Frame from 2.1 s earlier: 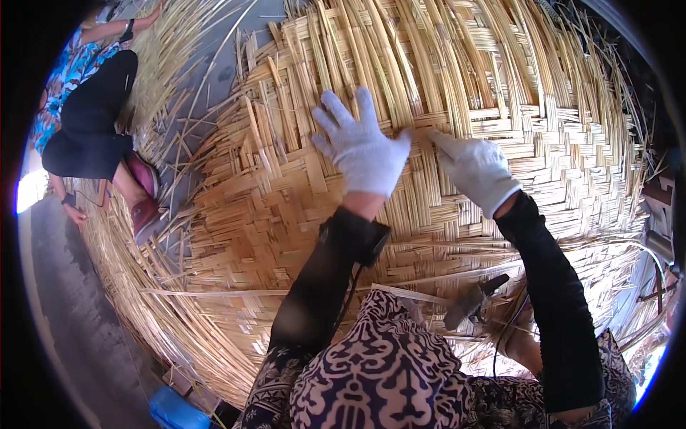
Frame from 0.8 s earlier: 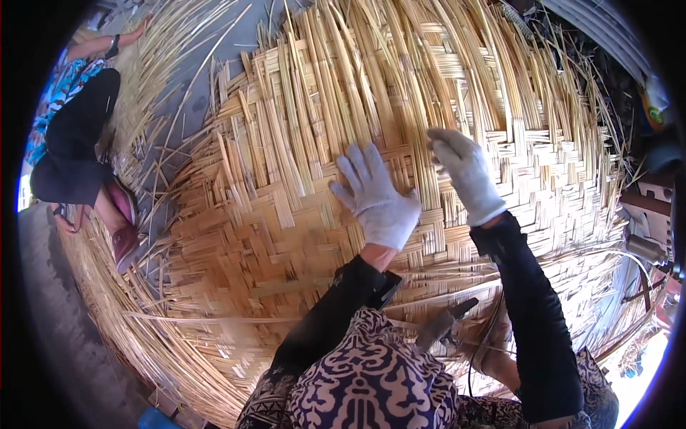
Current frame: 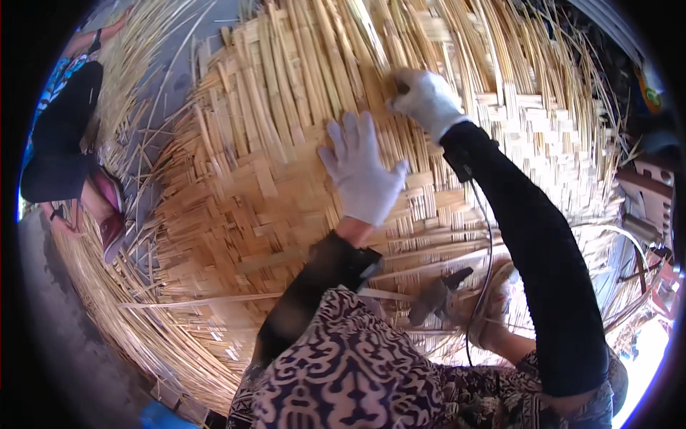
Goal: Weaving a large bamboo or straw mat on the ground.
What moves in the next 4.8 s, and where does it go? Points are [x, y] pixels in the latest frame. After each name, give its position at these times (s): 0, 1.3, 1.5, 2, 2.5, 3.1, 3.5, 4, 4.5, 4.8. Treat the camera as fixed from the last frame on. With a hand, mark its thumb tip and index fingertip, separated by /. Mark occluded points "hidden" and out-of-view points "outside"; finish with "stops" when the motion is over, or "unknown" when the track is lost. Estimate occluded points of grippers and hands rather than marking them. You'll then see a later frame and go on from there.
long flat bamboo strip: hidden hidden hidden hidden hidden hidden hidden hidden [248, 364] [260, 381]
left hand: [397, 165]/[357, 116] [382, 384]/[382, 381] [398, 380]/[399, 378] [383, 377]/[384, 374] [250, 358]/[242, 364] [250, 366]/[254, 365] [258, 375]/[263, 375] [255, 374]/[260, 372] [261, 371]/[260, 369] [261, 376]/[262, 374]
right hand: [389, 102]/[393, 81] [428, 175]/[419, 172] [433, 171]/[420, 169] [428, 168]/[419, 166] [449, 154]/[441, 149] [506, 143]/[502, 132] [507, 145]/[502, 130] [510, 150]/[504, 132] [518, 158]/[510, 136] [509, 167]/[500, 143]

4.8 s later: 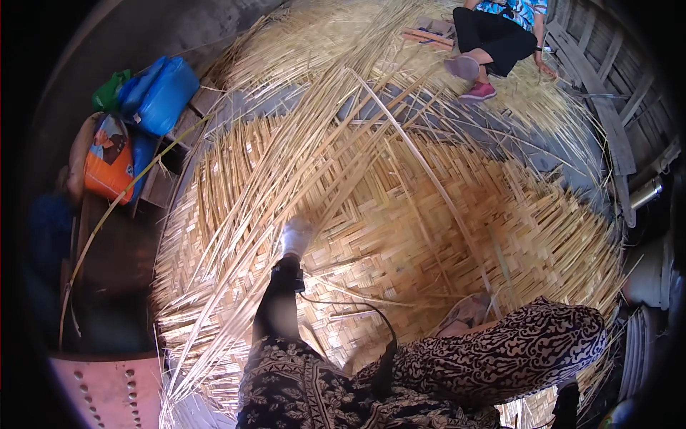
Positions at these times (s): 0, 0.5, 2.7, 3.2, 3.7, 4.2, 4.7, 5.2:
long flat bamboo strip: [302, 220] [310, 214] hidden [659, 233] hidden [664, 256] [663, 249] [671, 262]
left hand: [312, 223]/[311, 223] [295, 229]/[289, 231] unknown

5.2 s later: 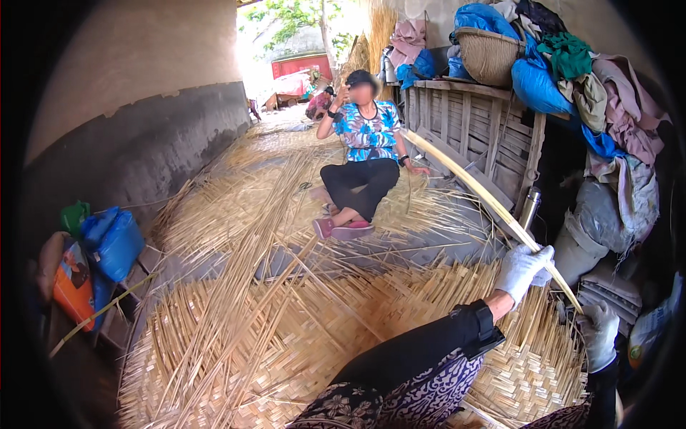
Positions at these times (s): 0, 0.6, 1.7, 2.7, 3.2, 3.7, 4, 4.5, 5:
long flat bamboo strip: [525, 238] [523, 252] [537, 281] [534, 272] [519, 261] [496, 294] [494, 290] [573, 295] [528, 331]
left hand: [549, 249]/[548, 257] [538, 252]/[538, 255] [532, 252]/[524, 259] [538, 251]/[531, 257] [532, 255]/[527, 246] [444, 211]/[441, 210] [440, 204]/[435, 201] [458, 249]/[456, 254] [491, 324]/[488, 318]
right hand: [583, 320]/[583, 316] [565, 323]/[565, 316] [561, 324]/[566, 319] [559, 329]/[567, 324] [556, 341]/[557, 337] [545, 368]/[544, 363] [546, 366]/[548, 362] [570, 305]/[574, 306] [524, 331]/[522, 334]

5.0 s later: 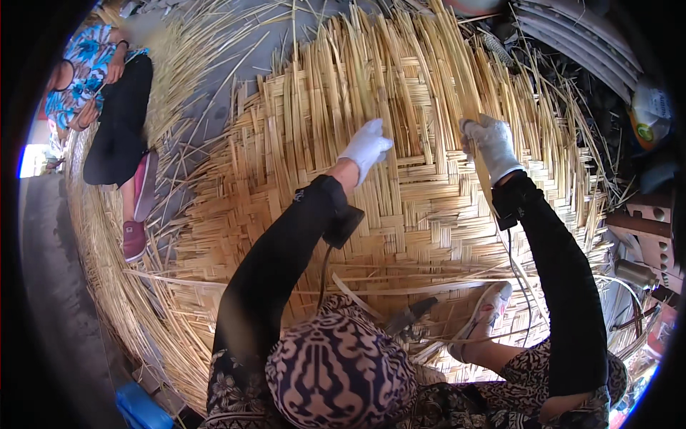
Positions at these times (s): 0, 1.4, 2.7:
long flat bamboo strip: [473, 118] [493, 111] [492, 109]
bunch of the mat's unwoven strip ends: [373, 107] [388, 92] [398, 88]
left hand: [395, 134]/[382, 119] [405, 119]/[405, 121] [396, 67]/[439, 78]
right hand: [464, 122]/[463, 124] [492, 128]/[488, 132] [478, 95]/[472, 102]

